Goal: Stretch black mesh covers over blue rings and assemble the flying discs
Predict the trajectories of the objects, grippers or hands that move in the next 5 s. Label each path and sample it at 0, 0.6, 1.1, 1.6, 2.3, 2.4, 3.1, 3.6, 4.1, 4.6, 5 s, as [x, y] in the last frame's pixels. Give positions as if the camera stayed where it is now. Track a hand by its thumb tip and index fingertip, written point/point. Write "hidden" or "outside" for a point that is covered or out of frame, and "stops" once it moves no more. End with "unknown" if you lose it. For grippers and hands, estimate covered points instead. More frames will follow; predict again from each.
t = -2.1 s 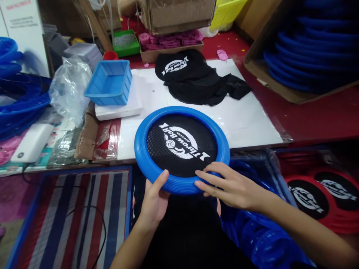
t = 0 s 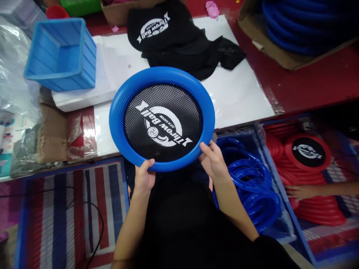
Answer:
blue flying disc with black mesh: [162, 120] [162, 118] [170, 142] [185, 151] [177, 169] [179, 169] [190, 169] [180, 174] [177, 161] [188, 164] [187, 171]
left hand: [154, 159]/[146, 151] [155, 162]/[149, 159] [147, 171]/[140, 158] [153, 173]/[147, 171] [148, 175]/[158, 170] [149, 175]/[154, 171] [171, 185]/[171, 164] [166, 187]/[169, 169] [147, 174]/[147, 154] [158, 175]/[160, 156] [179, 184]/[184, 162]
right hand: [199, 142]/[197, 138] [199, 139]/[199, 137] [209, 147]/[207, 139] [241, 146]/[242, 123] [194, 172]/[188, 160] [202, 172]/[189, 150] [206, 178]/[195, 162] [195, 185]/[191, 170] [203, 162]/[194, 151] [215, 166]/[202, 153] [200, 184]/[192, 163]

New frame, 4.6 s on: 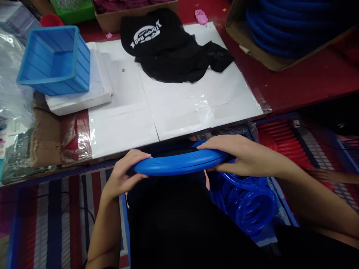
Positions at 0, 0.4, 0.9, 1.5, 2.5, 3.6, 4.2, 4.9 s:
blue flying disc with black mesh: [181, 163] [180, 169] [173, 164] [173, 169] [180, 170] [158, 184] [164, 173] [167, 170]
left hand: [152, 174]/[154, 156] [172, 182]/[176, 160] [150, 177]/[151, 157] [162, 182]/[162, 163] [144, 198]/[146, 168] [150, 207]/[139, 182] [151, 200]/[142, 165] [156, 195]/[147, 165]
right hand: [206, 164]/[194, 152] [192, 181]/[184, 162] [189, 173]/[180, 152] [189, 181]/[183, 161] [219, 172]/[204, 149] [184, 188]/[171, 164] [190, 172]/[182, 154] [194, 176]/[184, 157]

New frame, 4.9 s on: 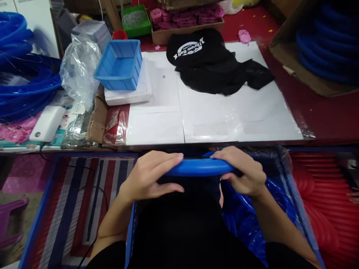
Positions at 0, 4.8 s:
right hand: [221, 180]/[213, 159] [176, 134]/[171, 130]

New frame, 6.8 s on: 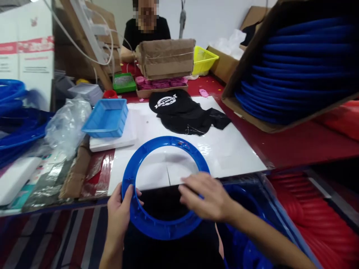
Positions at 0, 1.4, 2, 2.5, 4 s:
open blue plastic ring: [167, 187] [162, 201] [170, 191] [173, 192] [183, 172]
left hand: [134, 183]/[133, 188] [129, 202]/[97, 198] [149, 153]/[147, 149] [152, 154]/[152, 147] [151, 163]/[155, 159]
right hand: [182, 199]/[175, 191] [172, 161]/[171, 160] [176, 149]/[177, 152] [263, 138]/[243, 140] [265, 263]/outside

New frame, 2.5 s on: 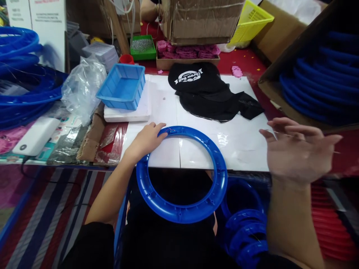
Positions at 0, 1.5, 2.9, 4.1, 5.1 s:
open blue plastic ring: [182, 173] [197, 156] [214, 147] [210, 146] [211, 145]
left hand: [165, 133]/[166, 126] [164, 142]/[168, 138] [188, 164]/[196, 166] [194, 171]/[196, 174] [193, 171]/[196, 176]
right hand: [331, 133]/[291, 132] [274, 259]/[265, 268] [201, 174]/[198, 165] [205, 177]/[204, 175] [213, 179]/[210, 179]

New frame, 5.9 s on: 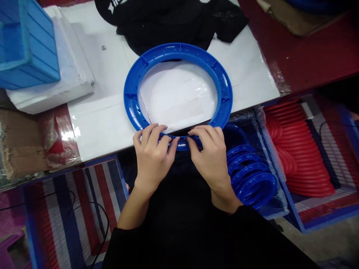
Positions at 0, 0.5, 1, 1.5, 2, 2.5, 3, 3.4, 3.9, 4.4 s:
left hand: [175, 138]/[172, 143] [174, 138]/[181, 139] [170, 139]/[180, 141] [176, 136]/[180, 138] [179, 135]/[182, 139] [179, 134]/[181, 138] [178, 133]/[183, 138] [179, 133]/[190, 133] stops
right hand: [191, 135]/[186, 136] [193, 137]/[186, 135] [204, 131]/[199, 132] [203, 130]/[196, 130] [201, 131]/[197, 129] [202, 128]/[197, 130] [201, 129]/[194, 130] [202, 129]/[193, 134] [201, 129]/[199, 129] [201, 128]/[196, 130]

